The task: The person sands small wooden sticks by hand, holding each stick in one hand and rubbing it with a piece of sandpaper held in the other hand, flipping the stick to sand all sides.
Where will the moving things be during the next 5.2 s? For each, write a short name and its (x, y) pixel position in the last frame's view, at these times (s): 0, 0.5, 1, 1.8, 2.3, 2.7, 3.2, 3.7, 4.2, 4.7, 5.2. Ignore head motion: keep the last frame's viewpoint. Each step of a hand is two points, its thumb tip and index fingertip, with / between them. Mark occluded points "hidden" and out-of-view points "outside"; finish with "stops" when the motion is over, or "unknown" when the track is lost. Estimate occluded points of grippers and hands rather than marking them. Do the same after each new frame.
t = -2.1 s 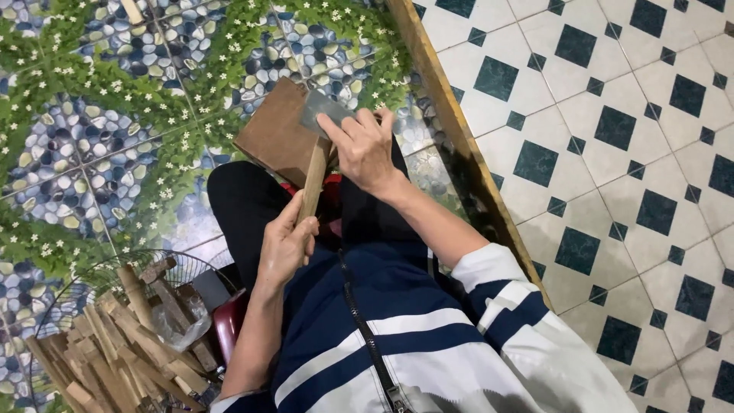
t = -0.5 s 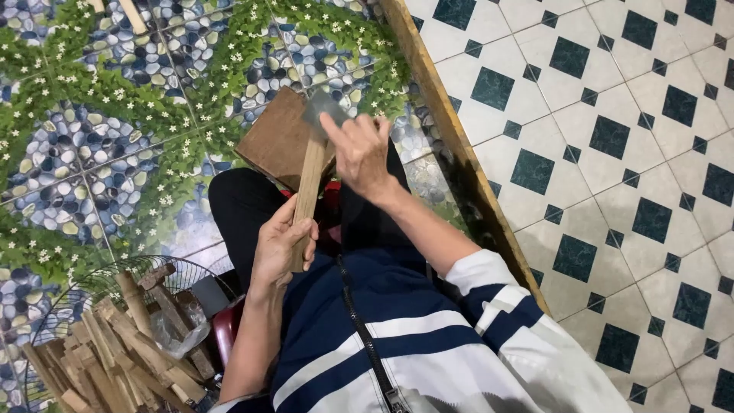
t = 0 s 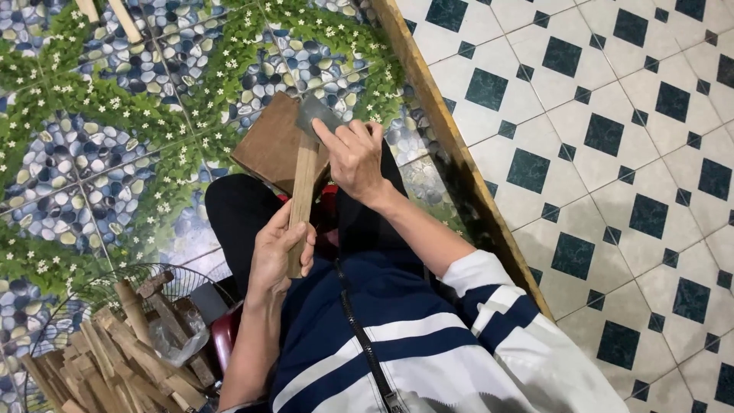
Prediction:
gray sandpaper piece: (319, 118) (315, 114) (319, 99) (321, 102) (337, 80) (310, 155) (305, 143) (305, 146) (313, 135) (313, 128) (306, 149)
left hand: (303, 224)/(298, 193) (298, 221)/(300, 194) (297, 223)/(303, 195) (302, 222)/(302, 194) (310, 223)/(311, 193) (317, 224)/(296, 179) (314, 223)/(304, 182) (309, 224)/(312, 187) (309, 220)/(317, 190) (306, 218)/(316, 189) (307, 220)/(320, 194)
right hand: (339, 137)/(313, 120) (335, 134)/(314, 113) (338, 119)/(316, 98) (342, 120)/(315, 100) (356, 110)/(338, 84) (328, 169)/(302, 154) (324, 160)/(298, 146) (326, 160)/(298, 147) (334, 152)/(308, 138) (335, 146)/(308, 130) (325, 160)/(293, 142)

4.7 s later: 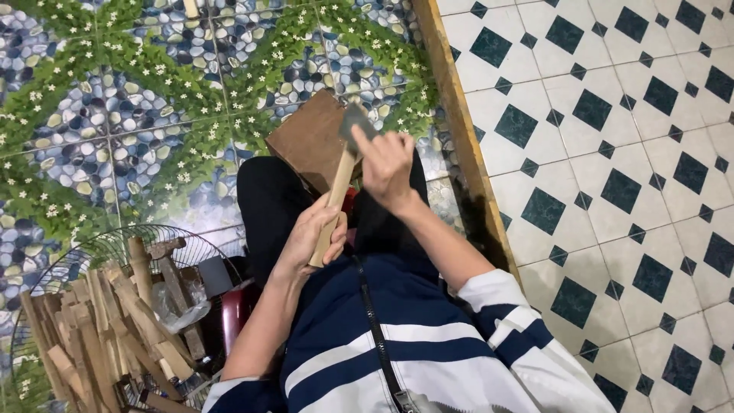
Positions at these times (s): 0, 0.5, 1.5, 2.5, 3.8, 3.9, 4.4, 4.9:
flat wooden stick: (339, 187) (339, 190) (335, 174) (329, 168) (330, 174) stops
gray sandpaper piece: (358, 126) (351, 143) (361, 229) (338, 168) (345, 142) (345, 140) (344, 161) (346, 144)
left hand: (336, 207)/(348, 184) (336, 210)/(350, 189) (333, 215)/(326, 183) (334, 209)/(330, 174) stops
right hand: (374, 147)/(354, 127) (365, 157)/(342, 134) (336, 222)/(357, 223) (349, 175)/(323, 160) (361, 146)/(332, 131) (356, 142)/(335, 133) (351, 168)/(327, 157) (354, 147)/(330, 137)

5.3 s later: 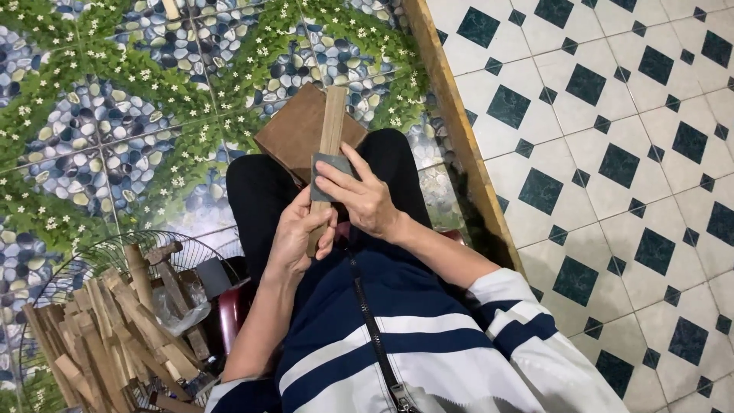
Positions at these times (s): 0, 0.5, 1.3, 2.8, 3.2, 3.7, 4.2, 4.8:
flat wooden stick: (326, 171) (331, 179) (338, 180) (335, 178) (337, 179) (334, 177) (330, 175) (322, 173)
gray sandpaper piece: (333, 178) (346, 126) (358, 119) (350, 135) (355, 126) (341, 163) (342, 178) (372, 112)
left hand: (327, 210)/(326, 178) (334, 213)/(332, 176) (339, 221)/(339, 181) (332, 223)/(328, 185) (334, 224)/(330, 186) (332, 224)/(327, 188) (328, 219)/(325, 186) (315, 206)/(324, 189)
right hand: (338, 190)/(316, 178) (349, 127)/(327, 116) (352, 115)/(339, 111) (360, 138)/(333, 127) (362, 131)/(337, 114) (355, 166)/(324, 154) (351, 186)/(320, 174) (397, 124)/(366, 99)

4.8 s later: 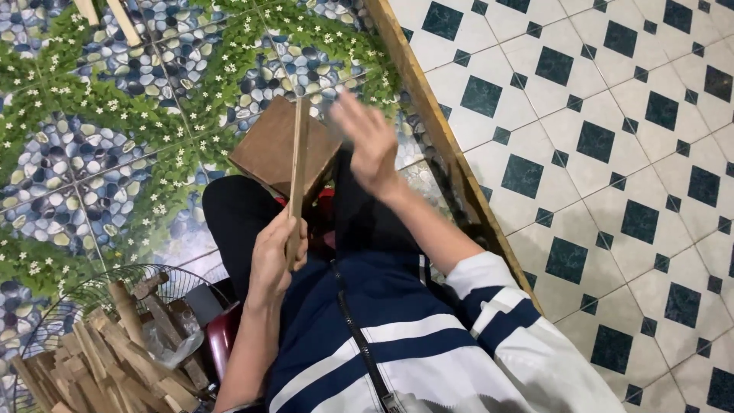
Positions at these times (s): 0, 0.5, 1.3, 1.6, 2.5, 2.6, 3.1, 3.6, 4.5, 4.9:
gray sandpaper piece: (341, 117) (315, 167) (301, 197) (313, 157) (313, 157) (321, 135) (319, 159) (311, 199) (323, 168) (315, 182)
left hand: (293, 217)/(302, 199) (308, 228)/(294, 193) (308, 231)/(304, 208) (315, 233)/(309, 210) stops
right hand: (368, 126)/(332, 105) (338, 168)/(297, 150) (319, 198)/(282, 183) (323, 164)/(294, 144) (324, 161)/(294, 143) (328, 134)/(302, 117) (329, 156)/(300, 141) (331, 216)/(294, 183) (328, 167)/(303, 151) (323, 182)/(294, 170)

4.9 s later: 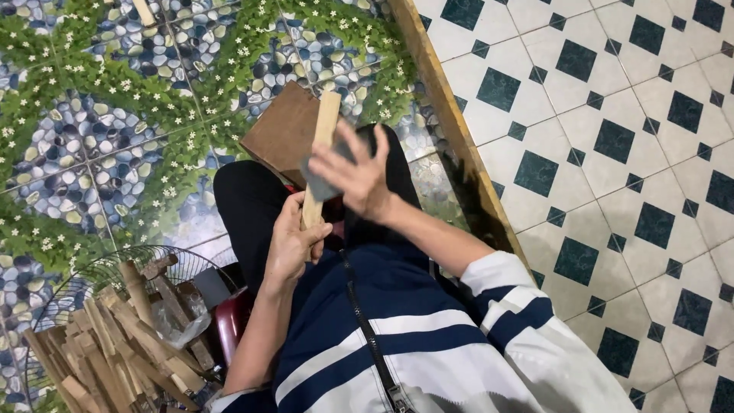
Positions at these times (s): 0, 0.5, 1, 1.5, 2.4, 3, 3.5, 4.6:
flat wooden stick: (318, 176) (325, 179) (324, 180) (321, 182) (327, 181) stops
gray sandpaper piece: (328, 171) (346, 122) (347, 120) (340, 150) (344, 162) (347, 160) (337, 181) (348, 140)
left hand: (328, 226)/(315, 196) (330, 231)/(321, 198) (334, 229)/(322, 200) (330, 230)/(321, 203) (326, 228)/(328, 198) (324, 224)/(328, 204) (321, 220)/(326, 206) (317, 214)/(327, 200)
right hand: (336, 172)/(307, 158) (341, 119)/(328, 108) (355, 128)/(329, 103) (352, 174)/(321, 135) (336, 172)/(319, 158) (348, 173)/(321, 149) (348, 206)/(317, 190) (363, 154)/(330, 141)

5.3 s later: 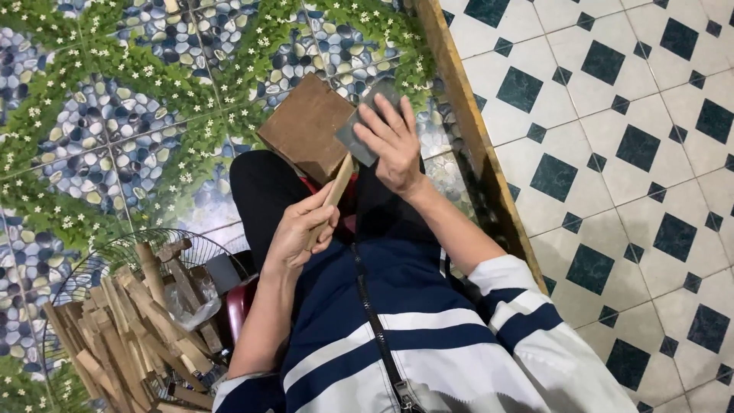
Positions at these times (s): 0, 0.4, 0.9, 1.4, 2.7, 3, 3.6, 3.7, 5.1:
gray sandpaper piece: (369, 122) (363, 138) (350, 153) (339, 170) (343, 161) (365, 138) (352, 154) (337, 177) (338, 174)
left hand: (331, 209)/(337, 183) (329, 211)/(335, 182) (330, 215)/(334, 186) (325, 212)/(316, 218) (328, 212)/(327, 186) (331, 214)/(327, 182) (333, 214)/(323, 181) (330, 215)/(321, 182) (330, 217)/(328, 190)
right hand: (381, 147)/(352, 124) (376, 160)/(346, 142) (369, 195)/(336, 154) (356, 200)/(319, 177) (361, 212)/(327, 168) (373, 184)/(343, 143) (365, 201)/(333, 161) (354, 228)/(316, 189) (354, 201)/(321, 183)

